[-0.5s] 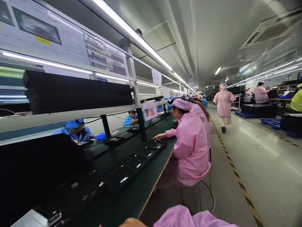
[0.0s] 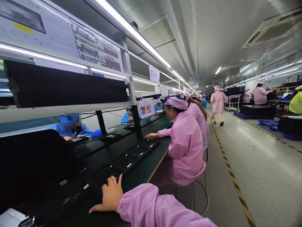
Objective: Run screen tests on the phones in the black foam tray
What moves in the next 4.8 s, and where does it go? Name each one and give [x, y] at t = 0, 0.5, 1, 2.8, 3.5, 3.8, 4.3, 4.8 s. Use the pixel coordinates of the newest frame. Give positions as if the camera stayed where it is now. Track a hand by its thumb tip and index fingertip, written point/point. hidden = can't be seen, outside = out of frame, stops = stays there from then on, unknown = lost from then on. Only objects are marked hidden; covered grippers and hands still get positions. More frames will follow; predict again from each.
black foam tray with four slots: [126, 163] [131, 164] [125, 205] hidden outside outside stops
smartphone with yellow tag: [109, 175] [121, 177] outside hidden hidden hidden hidden hidden
smartphone with yellow tag: [126, 162] [133, 163] [122, 208] outside outside outside stops
smartphone with yellow tag: [140, 151] [142, 152] [137, 181] hidden outside outside stops
smartphone with yellow tag: [149, 144] [148, 144] [148, 165] hidden [97, 224] [91, 226] stops
right hand: [89, 213]/[104, 188] [125, 201]/[126, 190] outside unknown

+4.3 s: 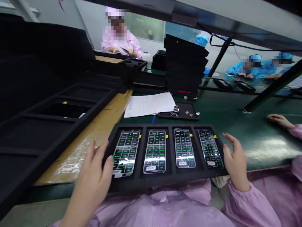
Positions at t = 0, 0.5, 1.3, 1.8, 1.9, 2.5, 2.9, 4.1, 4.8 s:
left hand: [111, 155]/[109, 142] [107, 156]/[106, 140] [129, 149]/[137, 141] [123, 149]/[129, 139] [122, 149]/[128, 139] [125, 145]/[133, 138] [124, 145]/[132, 137] [119, 167]/[127, 155] [116, 157]/[123, 144]
right hand: [224, 145]/[223, 135] [218, 146]/[212, 139] [175, 150]/[166, 142] [175, 148]/[168, 137] [170, 148]/[162, 137] [166, 158]/[159, 147] [165, 160]/[158, 154] [171, 162]/[162, 157] [192, 143]/[188, 136]

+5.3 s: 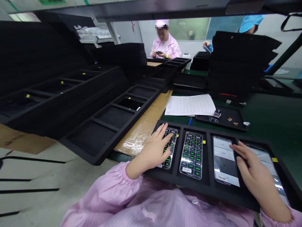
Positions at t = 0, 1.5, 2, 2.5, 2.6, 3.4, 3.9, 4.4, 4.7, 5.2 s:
left hand: [168, 145]/[172, 135] [156, 167]/[164, 162] [159, 149]/[168, 137] [160, 145]/[167, 136] [160, 145]/[167, 136] [160, 144]/[167, 136] [161, 143]/[167, 135] [161, 142]/[168, 135] [162, 143]/[169, 134] [162, 141]/[165, 128]
right hand: [239, 157]/[231, 148] [241, 158]/[234, 149] [242, 157]/[235, 148] [236, 157]/[229, 146] [239, 157]/[232, 146] [235, 164]/[226, 161] [284, 171]/[271, 161] [290, 179]/[276, 170] [276, 178]/[265, 173] [296, 179]/outside

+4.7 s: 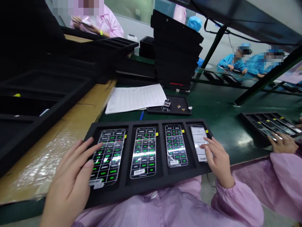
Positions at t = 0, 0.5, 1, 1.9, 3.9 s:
smartphone with yellow tag: [108, 157] [108, 157] [108, 157] [108, 157] [76, 156]
smartphone with yellow tag: [201, 144] [201, 144] [201, 144] [201, 144] [219, 141]
left hand: [92, 161]/[104, 144] [90, 159]/[93, 139] [90, 162]/[95, 141] [107, 162]/[117, 145] [76, 143]/[66, 125]
right hand: [208, 148]/[202, 148] [217, 144]/[230, 132] [208, 146]/[203, 139] [179, 150]/[173, 139] [213, 128]/[218, 121]

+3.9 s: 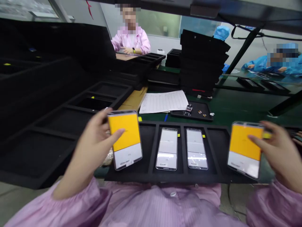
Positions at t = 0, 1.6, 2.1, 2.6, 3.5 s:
smartphone with yellow tag: [126, 139] [139, 152] stops
smartphone with yellow tag: [167, 149] hidden hidden [159, 143] [168, 150]
smartphone with yellow tag: [196, 149] hidden hidden [207, 146] [195, 152]
smartphone with yellow tag: [245, 150] [224, 154] stops

